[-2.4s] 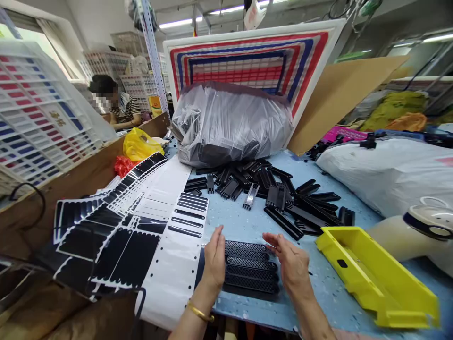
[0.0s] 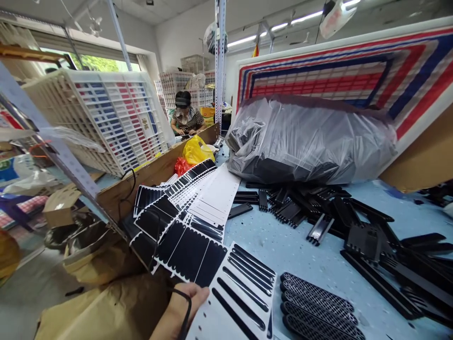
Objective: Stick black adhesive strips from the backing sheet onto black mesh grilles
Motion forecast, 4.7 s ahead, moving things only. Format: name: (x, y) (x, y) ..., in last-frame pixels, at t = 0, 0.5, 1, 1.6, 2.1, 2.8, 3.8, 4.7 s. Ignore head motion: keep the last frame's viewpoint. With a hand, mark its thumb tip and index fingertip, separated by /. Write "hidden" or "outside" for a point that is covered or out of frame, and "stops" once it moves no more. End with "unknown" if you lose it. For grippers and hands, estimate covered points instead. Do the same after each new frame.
white backing sheet with black strips: (237, 304) (241, 289) (232, 251) (230, 238) (222, 245) stops
black adhesive strip: (234, 314) (247, 251) (279, 247) (316, 242) (329, 285) outside outside outside
black mesh grille: outside outside outside outside outside outside outside (316, 338)
left hand: (210, 287)/(208, 301) (230, 255)/(237, 257) (247, 261)/(244, 276) (226, 204)/(230, 201) (209, 211)/(208, 212) (303, 314)/(291, 326) outside (278, 316)/(280, 318)

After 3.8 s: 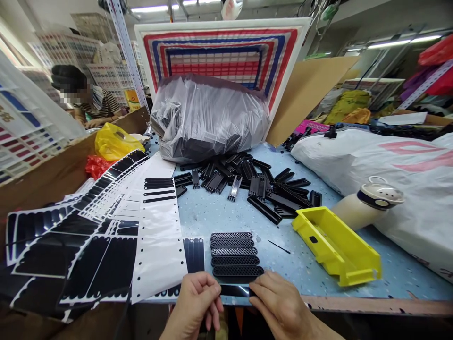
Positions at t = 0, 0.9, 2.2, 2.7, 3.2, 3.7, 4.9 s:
black adhesive strip: (235, 290) (246, 262) (228, 271) (227, 272) (228, 272) (229, 273) (231, 273)
black mesh grille: (237, 271) (234, 267) (227, 276) (227, 276) (227, 277) (229, 278) (232, 279)
left hand: (224, 281)/(219, 296) (211, 268)/(213, 269) (217, 276)/(217, 267) (216, 264)/(216, 267) (217, 266)/(215, 268) (219, 264)/(216, 272) (221, 264)/(215, 275)
right hand: (258, 291)/(248, 299) (256, 267)/(250, 266) (246, 272)/(244, 282) (246, 272)/(245, 286) (246, 273)/(244, 286) (245, 274)/(241, 280) (249, 274)/(239, 272)

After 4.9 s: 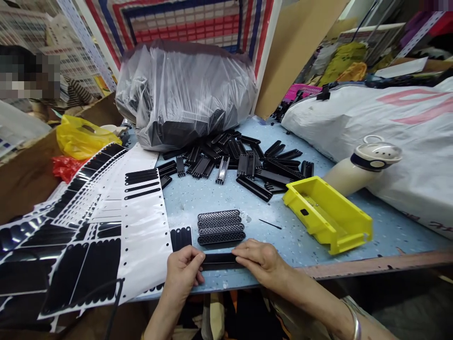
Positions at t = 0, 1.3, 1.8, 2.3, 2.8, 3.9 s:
thin black pin tool: (270, 224) (269, 221) (267, 267) (266, 267) (265, 267) (262, 264)
left hand: (208, 252)/(203, 262) (242, 263)/(248, 259) (242, 260)/(244, 265) stops
right hand: (237, 256)/(228, 256) (273, 221)/(273, 231) (273, 266)/(268, 278) (267, 266)/(262, 278) (267, 265)/(263, 280) (260, 257)/(257, 272)

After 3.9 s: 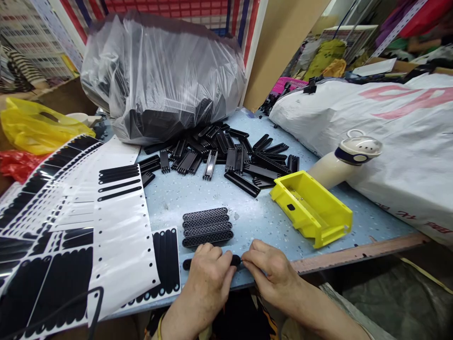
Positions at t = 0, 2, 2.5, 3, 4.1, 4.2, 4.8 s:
thin black pin tool: (249, 263) (265, 221) stops

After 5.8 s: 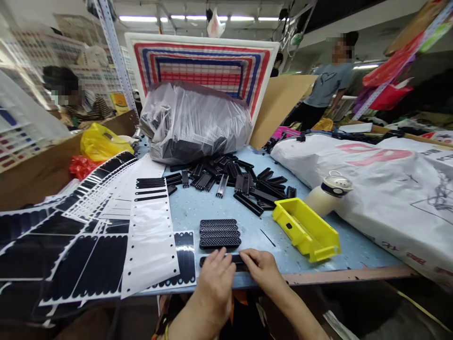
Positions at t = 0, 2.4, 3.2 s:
white backing sheet with black strips: (151, 234) (162, 218) (169, 240)
left hand: (232, 279)/(242, 265) (137, 229)/(152, 213) (143, 255)/(153, 237)

